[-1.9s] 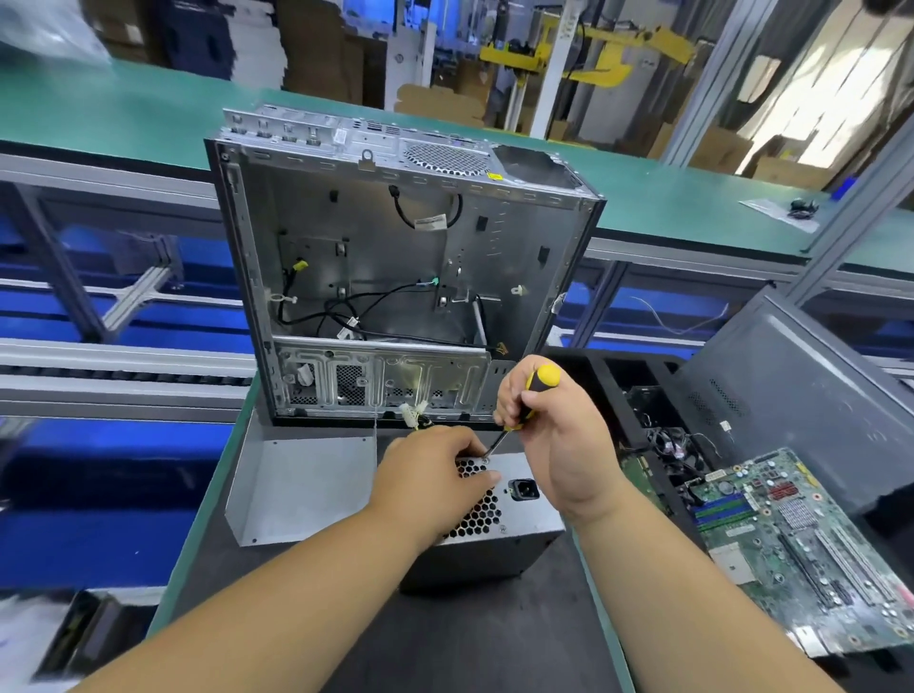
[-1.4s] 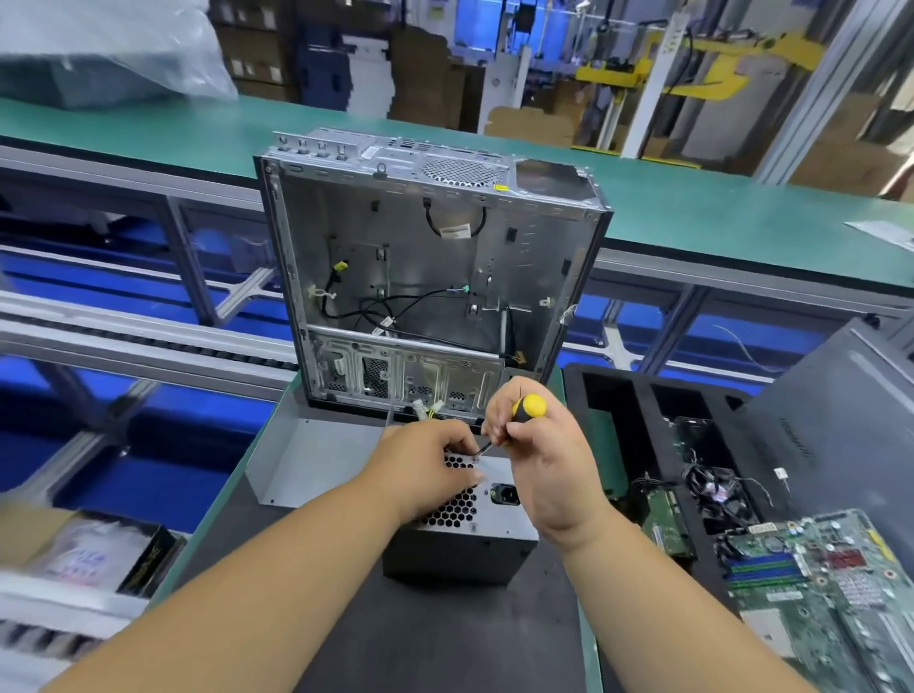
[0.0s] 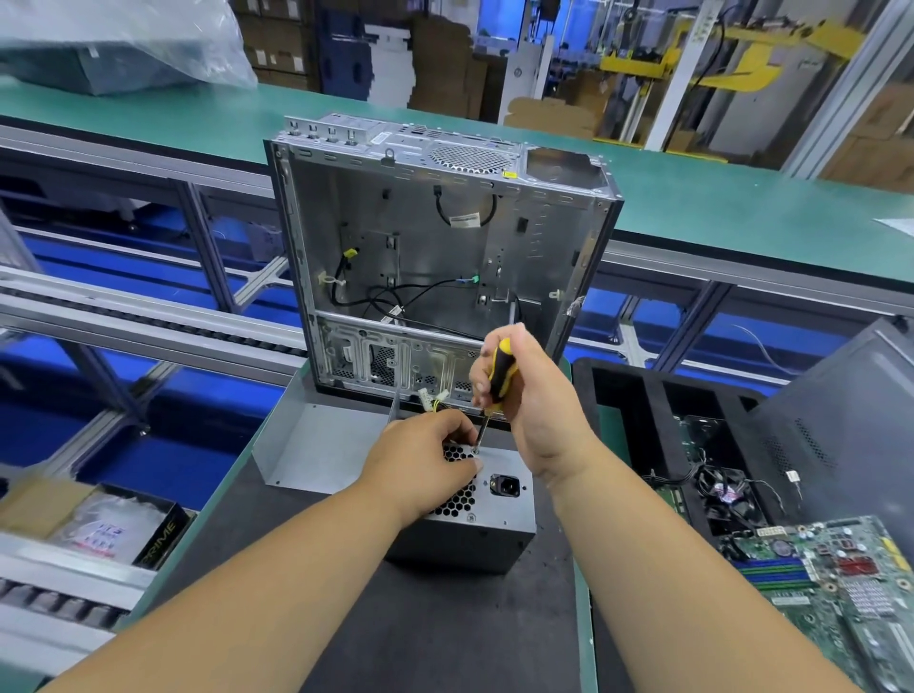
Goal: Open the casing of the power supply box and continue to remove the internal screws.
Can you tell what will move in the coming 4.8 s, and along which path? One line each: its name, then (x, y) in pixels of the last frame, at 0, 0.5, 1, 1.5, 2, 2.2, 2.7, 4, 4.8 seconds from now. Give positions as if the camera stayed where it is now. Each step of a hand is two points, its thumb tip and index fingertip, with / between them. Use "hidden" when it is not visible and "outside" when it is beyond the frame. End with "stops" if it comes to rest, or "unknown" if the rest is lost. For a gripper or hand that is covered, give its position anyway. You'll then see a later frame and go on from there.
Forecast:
right hand: (504, 331)/(487, 362) (502, 325)/(494, 359) (499, 320)/(490, 351) (510, 317)/(482, 355) (495, 319)/(494, 346) (502, 314)/(484, 344) (497, 323)/(499, 348) (513, 311)/(496, 344) (503, 313)/(492, 339)

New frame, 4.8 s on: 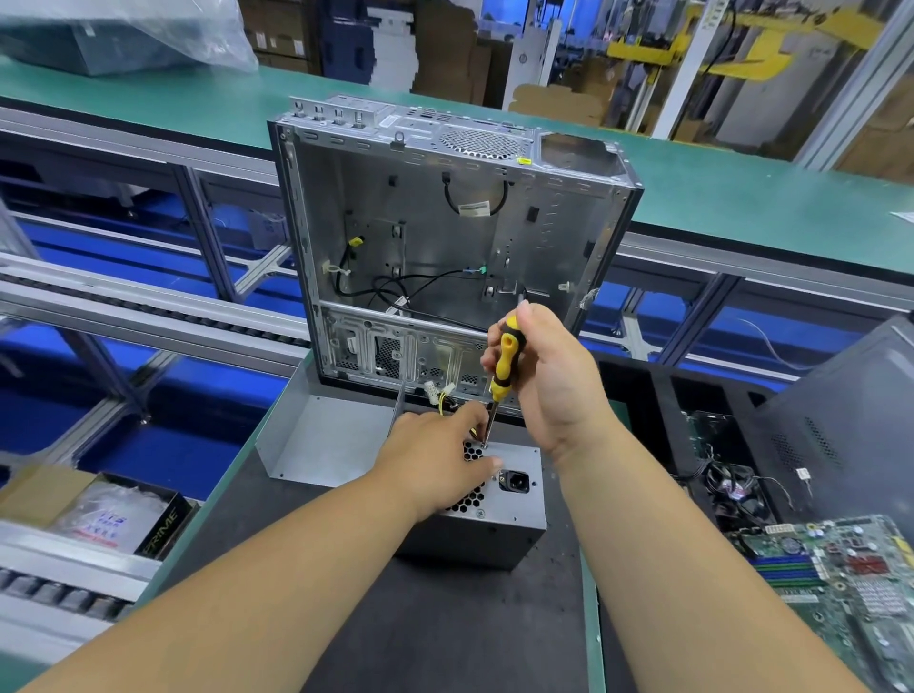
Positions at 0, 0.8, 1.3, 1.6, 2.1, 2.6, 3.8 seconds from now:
yellow and black screwdriver: (504, 372) (505, 372) (513, 376) (521, 374) (527, 369) (601, 380) (579, 426)
small silver screw: (484, 447) (484, 445) (483, 443) (487, 440) (489, 439) (505, 390) hidden
left hand: (502, 450)/(479, 429) (502, 449)/(482, 427) (496, 441)/(482, 430) (494, 440)/(485, 435) (498, 439)/(487, 435) (503, 388)/(509, 394) (515, 395)/(523, 400)
right hand: (516, 305)/(505, 333) (522, 303)/(500, 332) (527, 304)/(516, 334) (543, 309)/(516, 337) (522, 335)/(538, 332) (582, 343)/(578, 322) (559, 434)/(556, 434)

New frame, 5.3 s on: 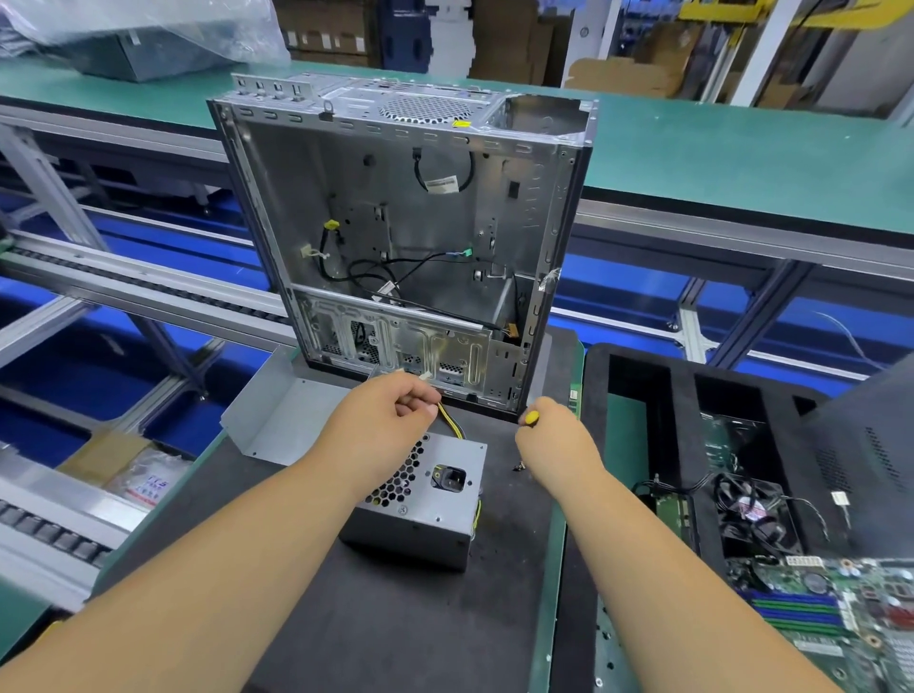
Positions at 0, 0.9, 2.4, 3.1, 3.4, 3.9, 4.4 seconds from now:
yellow and black screwdriver: (531, 420) (411, 347) (334, 373) (328, 368) (316, 356) (336, 350) (350, 348)
small silver screw: (520, 467) (438, 466) hidden hidden hidden hidden hidden
small silver screw: hidden hidden (292, 432) (294, 429) (298, 429) (311, 426) (323, 425)
left hand: (429, 405)/(443, 401) (380, 433)/(377, 409) (364, 436)/(360, 423) (365, 439)/(362, 429) (362, 444)/(364, 430) (364, 440)/(363, 428) (367, 439)/(365, 428)
right hand: (534, 430)/(525, 426) (419, 282)/(419, 295) (348, 327)/(335, 341) (333, 317)/(326, 337) (317, 291)/(317, 315) (356, 280)/(320, 317) (364, 278)/(346, 302)

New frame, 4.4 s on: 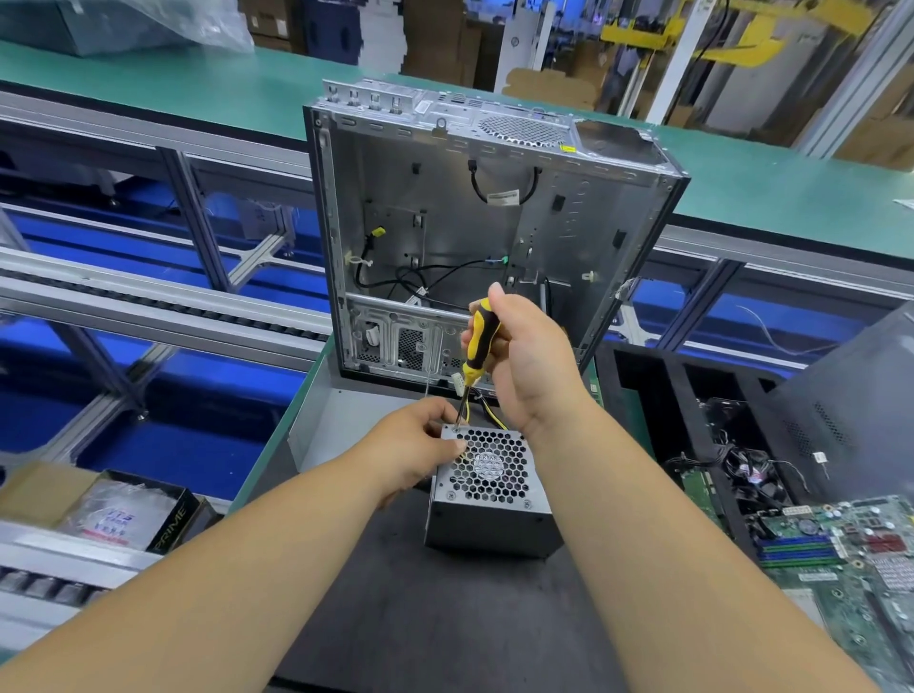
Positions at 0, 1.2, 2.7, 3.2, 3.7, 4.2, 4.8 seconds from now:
right hand: (488, 290)/(471, 313) (493, 285)/(466, 318) (494, 289)/(484, 320) (512, 284)/(459, 316) (512, 284)/(471, 317) (509, 289)/(479, 315) (499, 289)/(457, 316)

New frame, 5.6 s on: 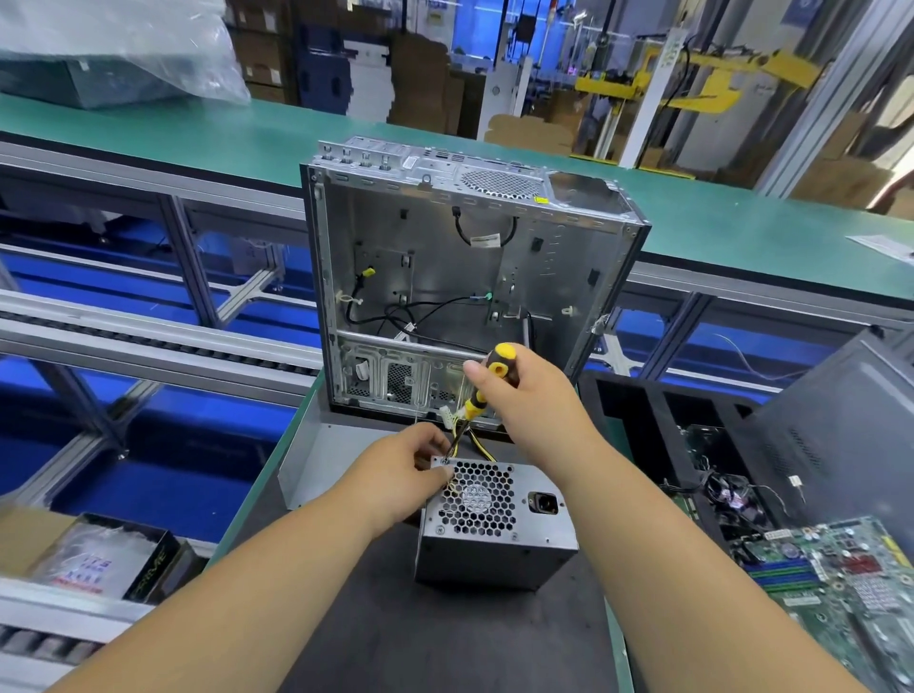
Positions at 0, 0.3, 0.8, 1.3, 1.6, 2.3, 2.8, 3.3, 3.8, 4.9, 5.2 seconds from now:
yellow and black screwdriver: (480, 396) (487, 400) (563, 387) (632, 431) (632, 422) (566, 462) (588, 428) (608, 439) (563, 486) (545, 477) (541, 474)
small silver screw: (450, 462) (451, 461) (508, 416) (594, 440) (601, 424) (560, 482) (567, 483) (567, 483) hidden hidden hidden
left hand: (452, 466)/(449, 454) (451, 454)/(451, 451) (505, 415)/(507, 435) (585, 430)/(596, 442) (576, 426)/(588, 416) (523, 438)/(543, 432) (522, 459)/(549, 451) (517, 546)/(523, 515) (526, 559)/(515, 534) (532, 544)/(537, 503) (532, 543)/(536, 503)
right hand: (467, 361)/(490, 385) (478, 362)/(496, 387) (533, 392)/(529, 383) (588, 442)/(592, 431) (594, 427)/(602, 425) (563, 476)/(568, 474) (562, 430)/(574, 441) (602, 381)/(582, 397) (556, 426)/(536, 449) (563, 394)/(540, 442) (555, 385)/(530, 439)

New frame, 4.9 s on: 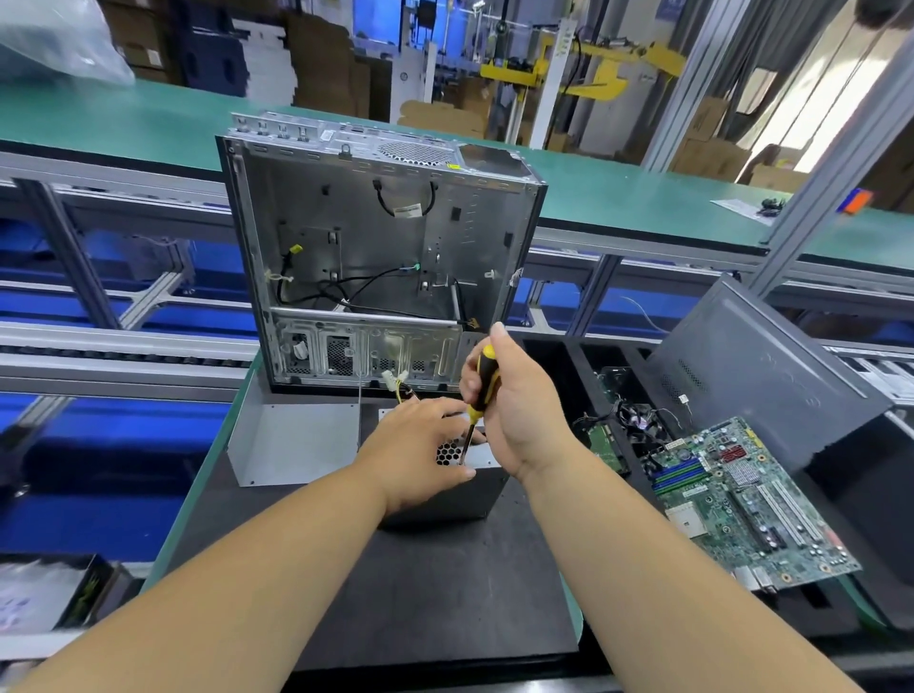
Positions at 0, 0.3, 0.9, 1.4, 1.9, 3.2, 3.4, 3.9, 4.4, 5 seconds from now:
left hand: (476, 466)/(478, 434) (476, 465)/(477, 434) (474, 465)/(471, 435) (475, 465)/(479, 428) (473, 465)/(477, 430) (474, 464)/(468, 437) (474, 466)/(480, 430) (474, 467)/(468, 440) (470, 477)/(464, 450) (464, 465)/(464, 450)
right hand: (487, 327)/(472, 366) (480, 318)/(463, 365) (509, 323)/(474, 355) (498, 325)/(465, 357) (485, 324)/(476, 349) (492, 323)/(468, 358) (479, 333)/(468, 357) (495, 329)/(480, 364) (486, 335)/(471, 359) (496, 332)/(489, 357)

